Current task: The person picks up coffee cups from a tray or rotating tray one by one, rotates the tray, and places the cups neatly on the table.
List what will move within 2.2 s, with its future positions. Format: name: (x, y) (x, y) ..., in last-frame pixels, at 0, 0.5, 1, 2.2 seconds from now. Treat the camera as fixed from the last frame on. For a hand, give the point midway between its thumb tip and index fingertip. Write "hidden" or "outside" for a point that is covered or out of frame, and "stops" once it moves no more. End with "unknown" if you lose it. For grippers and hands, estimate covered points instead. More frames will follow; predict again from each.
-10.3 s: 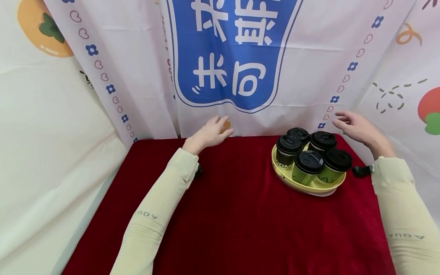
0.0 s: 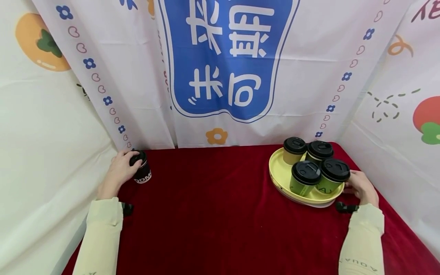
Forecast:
left hand: (134, 156) (136, 153) (141, 149) (183, 138)

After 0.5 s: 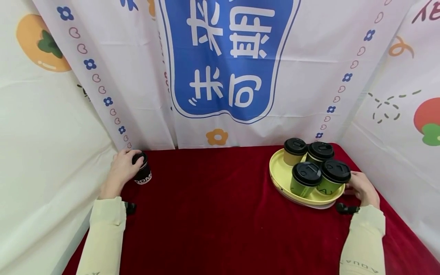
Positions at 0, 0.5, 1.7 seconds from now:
left hand: (137, 154) (141, 150) (184, 139)

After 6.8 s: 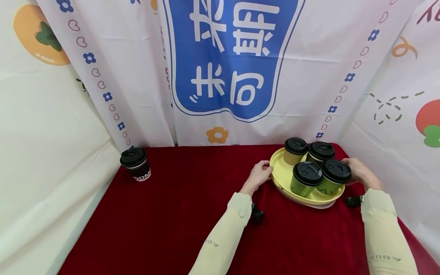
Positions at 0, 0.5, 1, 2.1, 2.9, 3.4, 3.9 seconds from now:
green coffee cup with black lid: (305, 179) (302, 178) (298, 177) (297, 176) (296, 174) (294, 172) (292, 170)
green coffee cup with dark lettering: (333, 177) (332, 179) (329, 181) (328, 181) (327, 181) (323, 182) (320, 182)
tan coffee cup with black lid: (295, 151) (297, 151) (300, 150) (301, 150) (302, 149) (306, 149) (309, 150)
dark coffee cup with black lid: (320, 154) (321, 155) (324, 157) (325, 158) (325, 158) (327, 160) (328, 161)

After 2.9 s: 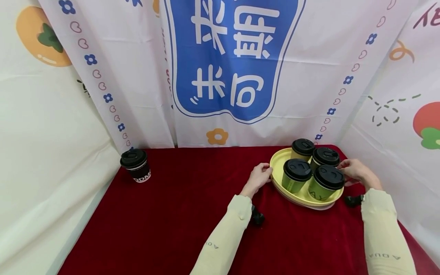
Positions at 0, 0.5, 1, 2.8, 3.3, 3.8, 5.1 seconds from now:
green coffee cup with black lid: (296, 176) (293, 173) (291, 171) (290, 170) (289, 168) stops
green coffee cup with dark lettering: (326, 183) (322, 183) (320, 183) (318, 184) (315, 183) (310, 183) (311, 183)
tan coffee cup with black lid: (302, 150) (305, 151) (308, 151) (309, 152) (312, 153) (315, 155) (316, 154)
dark coffee cup with black lid: (324, 160) (326, 161) (327, 163) (327, 164) (328, 166) stops
right hand: (331, 170) (332, 174) (336, 179) (331, 168) (333, 175) (335, 179) unknown

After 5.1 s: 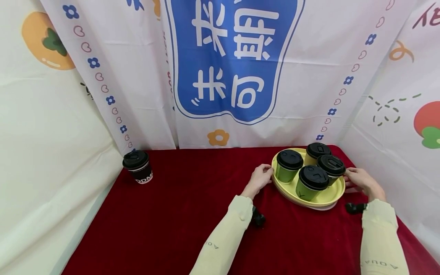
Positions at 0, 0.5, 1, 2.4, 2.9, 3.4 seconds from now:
left hand: (267, 167) (264, 157) (271, 147) (295, 159) stops

